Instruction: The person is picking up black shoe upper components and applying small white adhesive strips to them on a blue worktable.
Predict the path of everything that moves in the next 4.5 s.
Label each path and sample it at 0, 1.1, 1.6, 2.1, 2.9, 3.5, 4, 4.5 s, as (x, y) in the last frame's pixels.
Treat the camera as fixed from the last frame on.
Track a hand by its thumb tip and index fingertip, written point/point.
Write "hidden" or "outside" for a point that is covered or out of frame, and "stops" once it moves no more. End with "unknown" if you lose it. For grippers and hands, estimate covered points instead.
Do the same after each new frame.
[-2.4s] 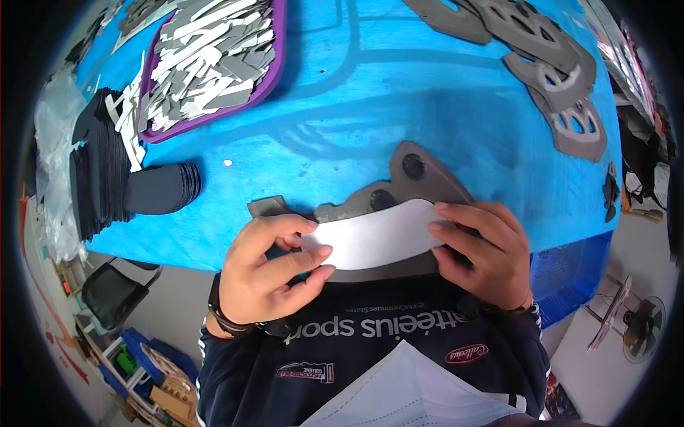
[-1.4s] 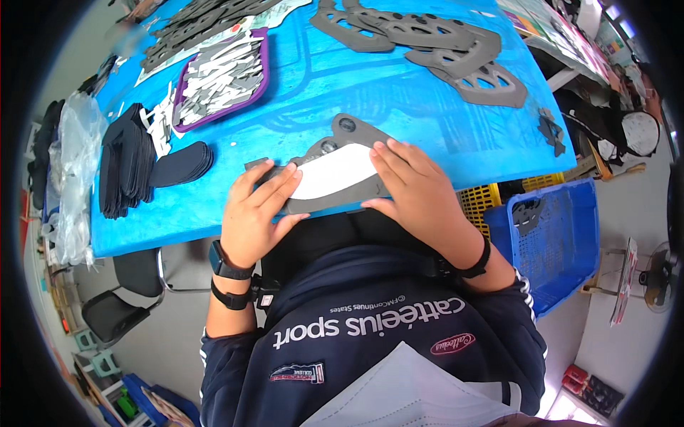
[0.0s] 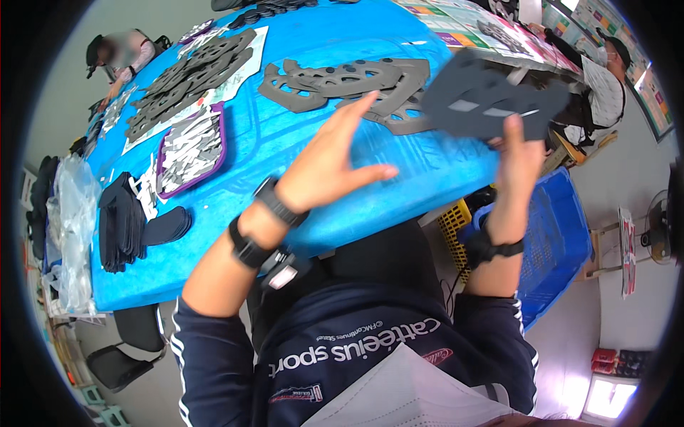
black shoe upper with cutouts: (494, 98) (441, 88) stops
black shoe upper with cutouts: (406, 115) (362, 128) (440, 75) (248, 181) (333, 141) (351, 130) (353, 125) (263, 223)
short white adhesive strip: hidden hidden hidden hidden hidden (305, 207) (308, 218) (309, 223)
left hand: (388, 171)/(375, 98) (334, 140)/(343, 114) (324, 107)/(336, 96) (238, 216)/(248, 157) (206, 158)/(214, 144) (288, 218)/(296, 206) (301, 240)/(307, 216) (278, 246)/(271, 238)
right hand: (505, 116)/(508, 111) (392, 126)/(394, 105) (446, 124)/(501, 75) (315, 280)/(319, 162) (402, 158)/(414, 149) (417, 147)/(427, 132) (418, 148)/(429, 131) (323, 211)/(327, 203)

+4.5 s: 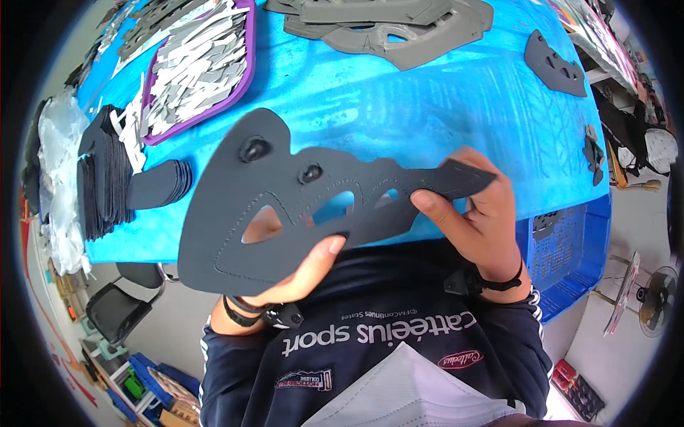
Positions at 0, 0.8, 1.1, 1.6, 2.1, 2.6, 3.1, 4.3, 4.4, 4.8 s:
black shoe upper with cutouts: (315, 208) (320, 215) (339, 210) (371, 233) (512, 78) (504, 81) (511, 82) (525, 103) (489, 132) (376, 204)
short white adhesive strip: (376, 200) (375, 212) (374, 208) (470, 161) (538, 126) (534, 130) (541, 130) (567, 173) (563, 197) (450, 198)
long white and gray adhesive strip: hidden hidden hidden hidden hidden (207, 73) (330, 187) (361, 202) (391, 207) (391, 207)
long white and gray adhesive strip: hidden hidden hidden hidden hidden (212, 73) (327, 184) (195, 106) stops
left hand: (331, 237)/(319, 221) (320, 234)/(315, 229) (322, 233)/(320, 233) (340, 264)/(326, 217) (194, 61)/(193, 53) (204, 69)/(199, 62) (299, 185)/(293, 175) (338, 210)/(316, 188) (342, 228)/(312, 175) (311, 234)/(292, 218)
right hand: (414, 203)/(422, 192) (406, 210)/(419, 203) (402, 211)/(416, 206) (451, 213)/(453, 205) (527, 126)/(528, 117) (525, 132)/(526, 121) (530, 133)/(531, 122) (548, 175)/(553, 156) (534, 210)/(543, 184) (440, 213)/(449, 196)

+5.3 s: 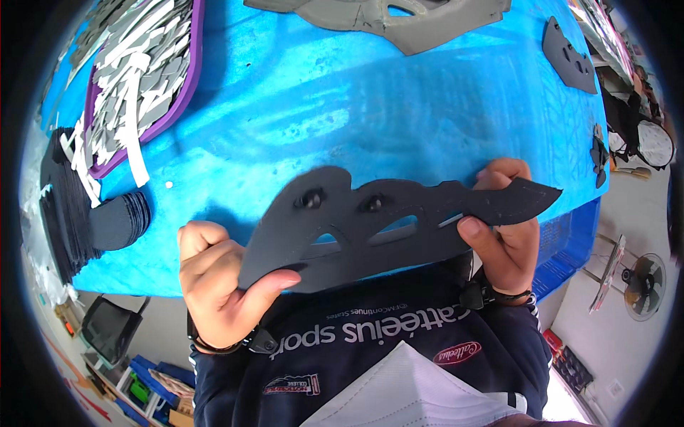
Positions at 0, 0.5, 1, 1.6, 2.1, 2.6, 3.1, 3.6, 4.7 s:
black shoe upper with cutouts: (369, 230) (361, 227) (354, 226) (354, 223) (351, 227) (358, 419) (518, 415) (360, 306) (325, 208)
short white adhesive strip: (450, 221) (440, 222) (437, 220) (438, 216) (436, 216) (478, 203) hidden hidden hidden
long white and gray adhesive strip: (387, 235) (387, 235) (376, 239) (374, 237) (372, 235) (387, 272) (502, 241) (331, 227) hidden
oval white and black mesh lining: (118, 222) (118, 222) (118, 222) (118, 222) (118, 222) (118, 222) (118, 222) (122, 205) (325, 243)
left hand: (297, 275)/(260, 266) (282, 268)/(256, 270) (276, 261)/(256, 267) (280, 259)/(259, 270) (281, 255)/(252, 269) (317, 318)/(278, 272) (262, 303)/(208, 239) (133, 223)/(107, 188) (295, 285)/(268, 245)
right hand: (451, 223)/(460, 203) (447, 223)/(455, 204) (444, 221)/(454, 201) (446, 218)/(453, 198) (438, 218)/(450, 199) (393, 300)/(447, 163) (499, 249)/(525, 236) (351, 262)/(350, 227) (390, 248)/(392, 228)

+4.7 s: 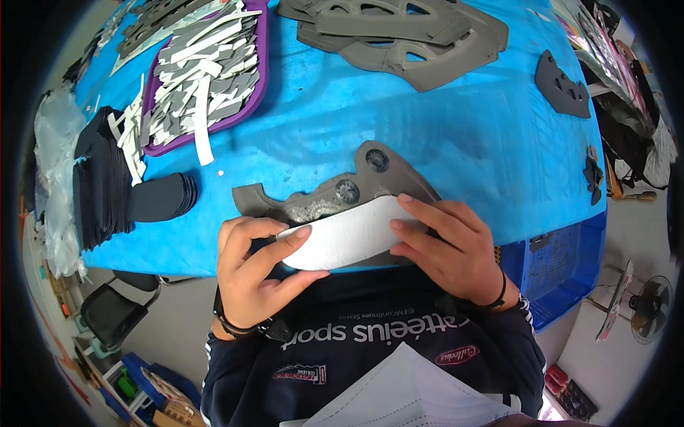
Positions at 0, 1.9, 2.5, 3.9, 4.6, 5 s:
black shoe upper with cutouts: (353, 197) (349, 161) (442, 129) (573, 102) stops
oval white and black mesh lining: (347, 235) (351, 237) (556, 298) hidden hidden hidden
black shoe upper with cutouts: (379, 18) (379, 18) (379, 18) outside (399, 245) (558, 124)
left hand: (316, 274)/(301, 231) (297, 260)/(313, 237) (437, 322)/(435, 252) outside (332, 327)/(329, 284) (234, 130)/(168, 65)
right hand: (400, 247)/(402, 225) (380, 263)/(378, 229) (536, 293)/(563, 255) outside (519, 223)/(591, 189) (556, 188)/(569, 181)

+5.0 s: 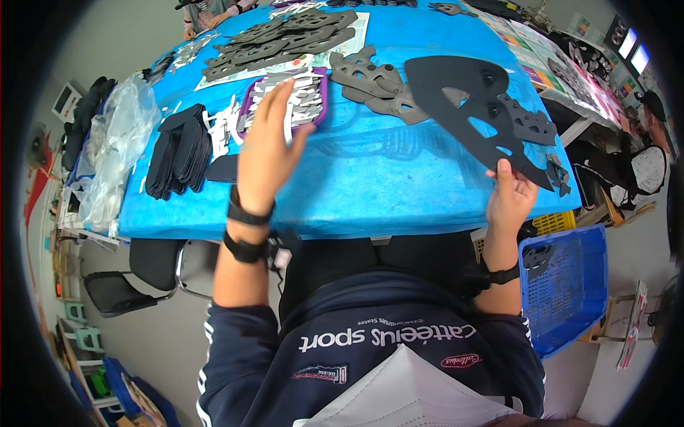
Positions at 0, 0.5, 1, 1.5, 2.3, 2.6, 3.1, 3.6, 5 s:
black shoe upper with cutouts: (470, 112) (444, 125) (456, 115) (333, 200) (341, 199) (344, 202) (337, 202) (475, 123) (382, 193)
short white adhesive strip: hidden (285, 95) (385, 191) (384, 198) (384, 207) (384, 207) (385, 204) (513, 160) (424, 171)
left hand: (307, 129)/(290, 83) (283, 100)/(282, 93) (360, 201)/(377, 191) (366, 223)/(356, 215) (359, 207)/(352, 213) (351, 217)/(349, 197) (357, 212)/(350, 207) (333, 196)/(327, 166) (336, 223)/(326, 229)
right hand: (498, 161)/(507, 155) (481, 162)/(490, 152) (489, 165)/(498, 152) (408, 203)/(417, 192) (403, 207)/(418, 210) (403, 208)/(417, 211) (404, 214)/(414, 206) (486, 167)/(483, 165) (426, 179)/(428, 179)

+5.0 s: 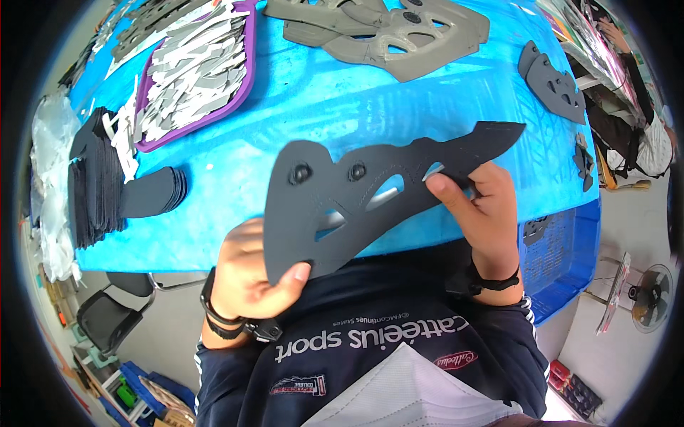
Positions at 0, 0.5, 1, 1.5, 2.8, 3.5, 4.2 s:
long white and gray adhesive strip: (374, 200) (374, 200) (374, 200) (368, 201) (380, 232) (456, 332) (507, 189)
black shoe upper with cutouts: (363, 197) (354, 190) (357, 192) (356, 191) (360, 219) (435, 318) (508, 175)
short white adhesive strip: (434, 172) (421, 179) (421, 176) (418, 176) (467, 216) (538, 306) hidden
left hand: (298, 265)/(285, 274) (293, 252)/(284, 243) (293, 249)/(290, 246) (294, 245)/(289, 248) (295, 243)/(262, 228) (326, 334)/(306, 318) (166, 198)/(136, 170)
right hand: (435, 182)/(436, 179) (430, 184)/(433, 171) (429, 177)/(438, 173) (430, 177)/(434, 168) (434, 242)/(454, 190) (456, 313)/(452, 297) (458, 202)/(470, 190)

